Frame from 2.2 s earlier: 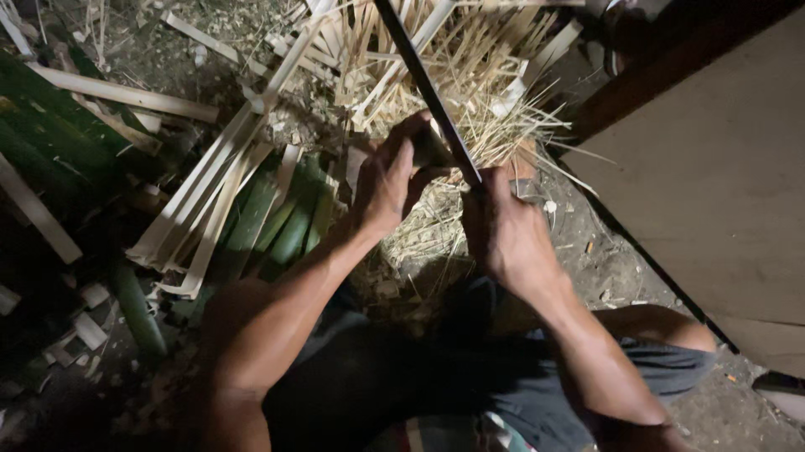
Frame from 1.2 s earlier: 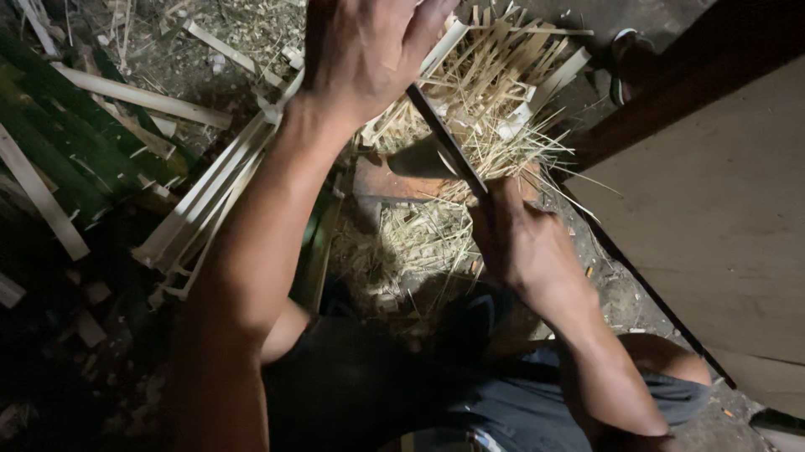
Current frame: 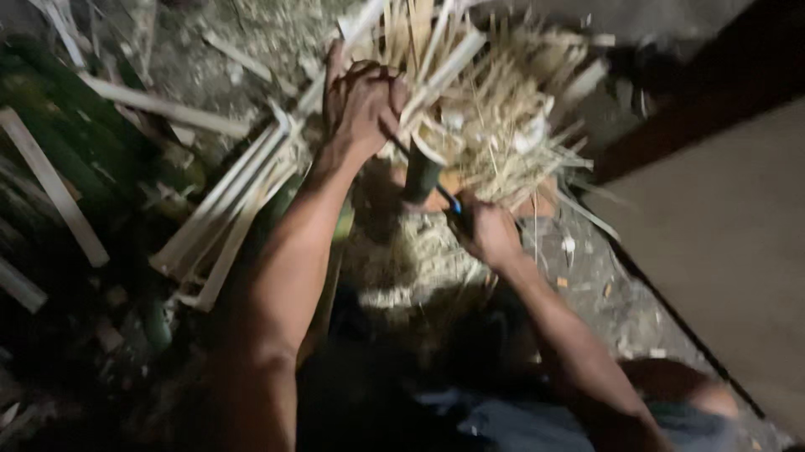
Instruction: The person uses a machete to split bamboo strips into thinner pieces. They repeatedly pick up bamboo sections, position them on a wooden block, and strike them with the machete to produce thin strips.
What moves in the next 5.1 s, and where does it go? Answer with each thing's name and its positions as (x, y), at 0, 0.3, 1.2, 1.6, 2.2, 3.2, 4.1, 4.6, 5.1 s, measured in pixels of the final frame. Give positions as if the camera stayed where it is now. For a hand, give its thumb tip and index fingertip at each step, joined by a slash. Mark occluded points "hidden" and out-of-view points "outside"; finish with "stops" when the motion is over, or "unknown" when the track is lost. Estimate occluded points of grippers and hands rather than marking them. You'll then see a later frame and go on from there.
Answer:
machete with blue handle: (392, 138) (377, 167) (395, 139) (411, 186) (426, 76) (501, 180) (386, 136) (372, 128) (376, 138)
green bamboo slat: (425, 161) (408, 184) (367, 127) (351, 106) (347, 112) (356, 141) (364, 168) (353, 161) (354, 162)
left hand: (401, 68)/(396, 93) (380, 107)/(385, 119) (343, 76)/(350, 51) (355, 81)/(340, 40) (338, 76)/(338, 42) (321, 87)/(316, 73) (374, 140)/(359, 134) (348, 120)/(337, 117) (338, 118)/(332, 115)
right hand: (447, 216)/(460, 203) (438, 222)/(447, 206) (406, 213)/(409, 206) (407, 201)/(414, 192) (433, 170)/(435, 161) (493, 225)/(501, 225) (425, 236)/(423, 249) (418, 236)/(416, 248) (414, 231)/(415, 245)

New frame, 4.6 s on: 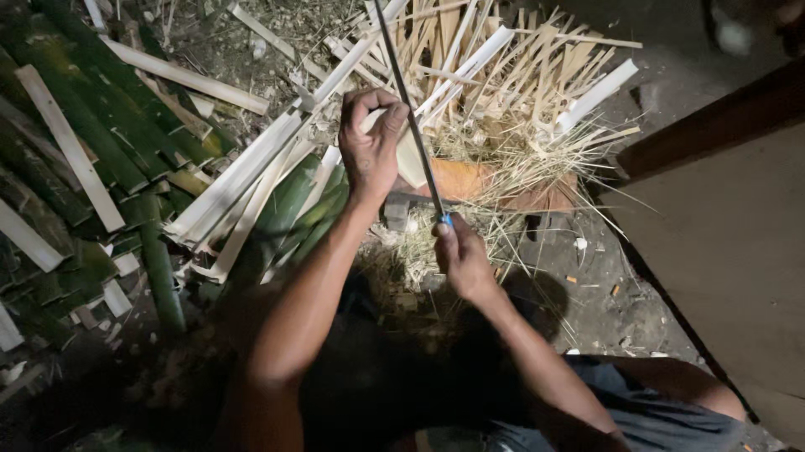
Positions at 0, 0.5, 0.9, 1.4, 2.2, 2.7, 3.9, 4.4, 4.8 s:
machete with blue handle: (413, 126) (414, 136) (437, 186) (423, 126) (435, 172) (446, 224) (438, 183) (443, 202) (431, 136)
green bamboo slat: (402, 151) (404, 152) (399, 146) (407, 145) (412, 149) (425, 215) (401, 159) (402, 160) (412, 133)
left hand: (404, 112)/(393, 108) (395, 109)/(389, 106) (395, 115)/(388, 92) (422, 117)/(403, 117) (416, 124)/(406, 122) (429, 186)/(421, 158) (369, 114)/(390, 119) (377, 113)/(383, 108) (429, 125)/(395, 93)
right hand: (446, 233)/(441, 245) (442, 228)/(438, 243) (447, 229)/(446, 246) (444, 220)/(433, 237) (448, 239)/(444, 256) (450, 243)/(444, 255) (450, 230)/(447, 254) (455, 243)/(454, 258) (456, 232)/(450, 250)

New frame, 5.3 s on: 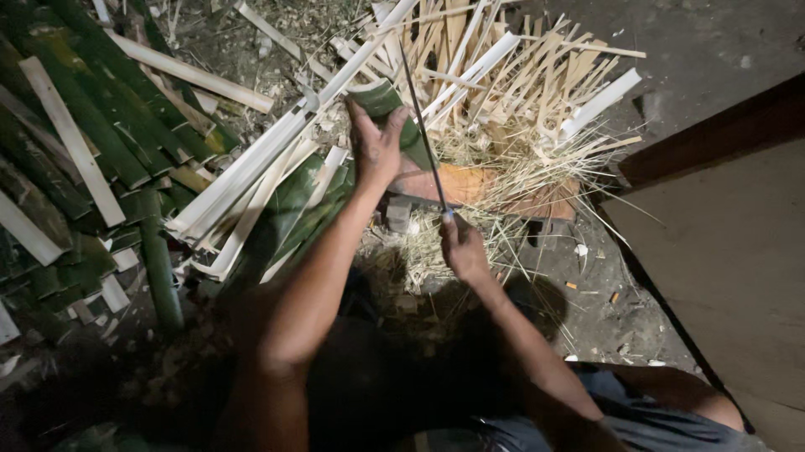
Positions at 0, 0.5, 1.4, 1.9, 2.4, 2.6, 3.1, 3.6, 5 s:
machete with blue handle: (423, 132) (448, 188) (405, 207) (323, 206) (253, 224) (242, 236) (264, 214) (350, 156) (516, 149)
green bamboo slat: (395, 121) (400, 116) (321, 113) (220, 188) hidden hidden hidden hidden hidden
green bamboo slat: (279, 213) (279, 213) (279, 213) (279, 213) (279, 213) (279, 213) (261, 221) (249, 159) (476, 190)
left hand: (403, 109)/(359, 87) (414, 124)/(392, 101) (366, 218)/(353, 195) (306, 240)/(292, 234) (126, 243)/(122, 246) (196, 240)/(188, 238) (245, 254)/(235, 245) (288, 181)/(250, 162) (457, 201)/(498, 161)
right hand: (447, 225)/(444, 239) (456, 238)/(455, 252) (429, 249)/(428, 268) (369, 244)/(374, 256) (315, 265)/(327, 277) (300, 273)/(315, 282) (310, 263)/(324, 270) (372, 239)/(377, 243) (526, 267)/(528, 228)

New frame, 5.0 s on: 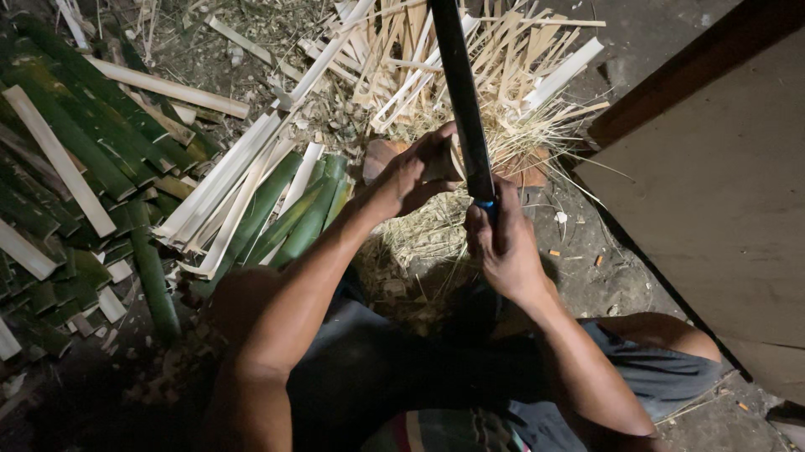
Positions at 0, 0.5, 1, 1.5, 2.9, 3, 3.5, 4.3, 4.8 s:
machete with blue handle: (465, 107) (431, 90) (441, 78) (447, 67) (409, 110) (422, 156) (407, 152) (414, 132) (416, 172)
green bamboo slat: (443, 158) (435, 149) (442, 151) (435, 141) (387, 86) (395, 79) (375, 83) (380, 88) (355, 89)
left hand: (416, 160)/(454, 123) (407, 136)/(432, 115) (428, 133)/(441, 109) (414, 100)/(398, 38) (385, 64)/(391, 34) (392, 58)/(387, 18) (369, 48)/(358, 17) (379, 67)/(392, 68) (320, 45)/(324, 26)
right hand: (488, 217)/(485, 180) (487, 204)/(488, 177) (483, 201)/(492, 189) (487, 177)/(497, 159) (409, 178)/(415, 176) (419, 179)/(422, 171) (410, 178)/(414, 180) (424, 177)/(427, 177) (428, 223)/(438, 214)

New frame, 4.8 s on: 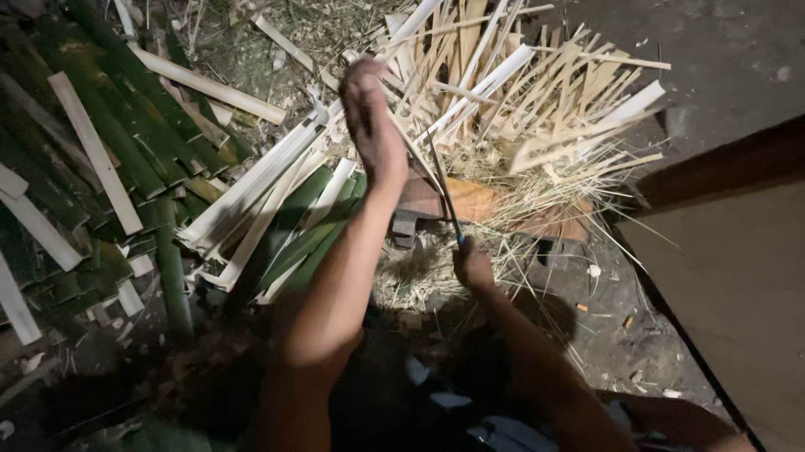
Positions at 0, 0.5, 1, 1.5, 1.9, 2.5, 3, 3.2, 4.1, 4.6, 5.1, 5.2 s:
machete with blue handle: (447, 195) (470, 174) (467, 148) (459, 135) (459, 193) (458, 169) (442, 147) (459, 201) (455, 167) (451, 139) (443, 146) (443, 141)
green bamboo slat: (405, 138) (433, 159) (439, 168) (436, 165) (421, 168) (433, 172) (423, 166) (422, 173) (434, 166) (432, 162) (424, 153) (423, 152)
left hand: (370, 83)/(376, 60) (447, 110)/(439, 105) (461, 138)/(457, 128) (446, 124)/(439, 116) (406, 111)/(408, 107) (424, 126)/(424, 127) (414, 116)/(421, 106) (404, 117)/(409, 105) (443, 131)/(418, 129) (456, 133)/(433, 122) (438, 122)/(397, 95) (434, 118)/(376, 82)
right hand: (454, 250)/(465, 240) (487, 250)/(492, 245) (482, 248)/(471, 253) (472, 241)/(464, 251) (466, 229)/(466, 246) (468, 244)/(467, 254) (456, 241)/(453, 244) (459, 245)/(460, 254) (461, 244)/(459, 251) (472, 247)/(465, 258) (461, 244)/(458, 256) (455, 243)/(451, 253)

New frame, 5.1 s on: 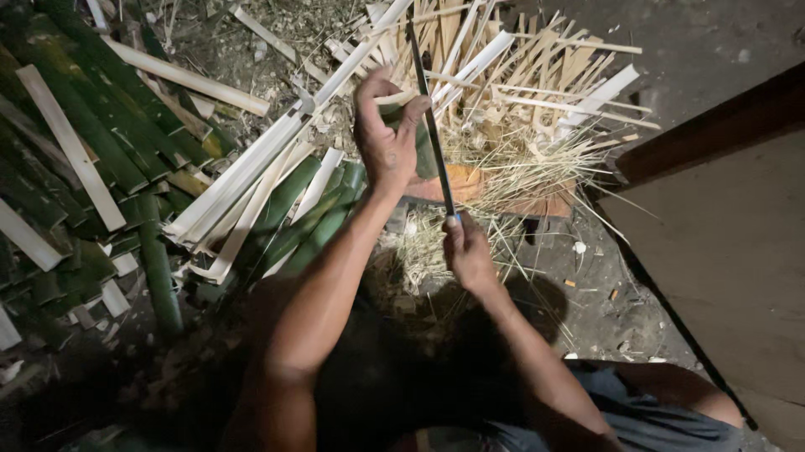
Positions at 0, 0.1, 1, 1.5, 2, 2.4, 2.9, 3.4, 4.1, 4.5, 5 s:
machete with blue handle: (433, 132) (433, 127) (456, 204) (463, 201) (439, 169) (416, 137) (444, 208) (448, 171) (452, 185) (454, 203) (362, 185)
green bamboo slat: (415, 132) (415, 132) (479, 95) (424, 126) (411, 153) (405, 149) (394, 141) (421, 134) (391, 128) (381, 69) (262, 120)
left hand: (428, 101)/(388, 75) (424, 98)/(367, 63) (445, 126)/(437, 104) (435, 98)/(435, 96) (396, 98)/(414, 110) (385, 94)/(395, 95) (396, 93)/(378, 69) (454, 118)/(405, 81) (406, 111)/(352, 97) (394, 120)/(374, 100) (324, 211)/(303, 199)
right hand: (453, 227)/(450, 240) (447, 226)/(444, 238) (463, 246)/(463, 263) (469, 249)/(470, 249) (456, 233)/(454, 246) (442, 235)/(438, 247) (453, 252)/(458, 258) (456, 231)/(452, 248) (454, 228)/(454, 247) (458, 249)/(457, 261) (402, 235)/(405, 252)

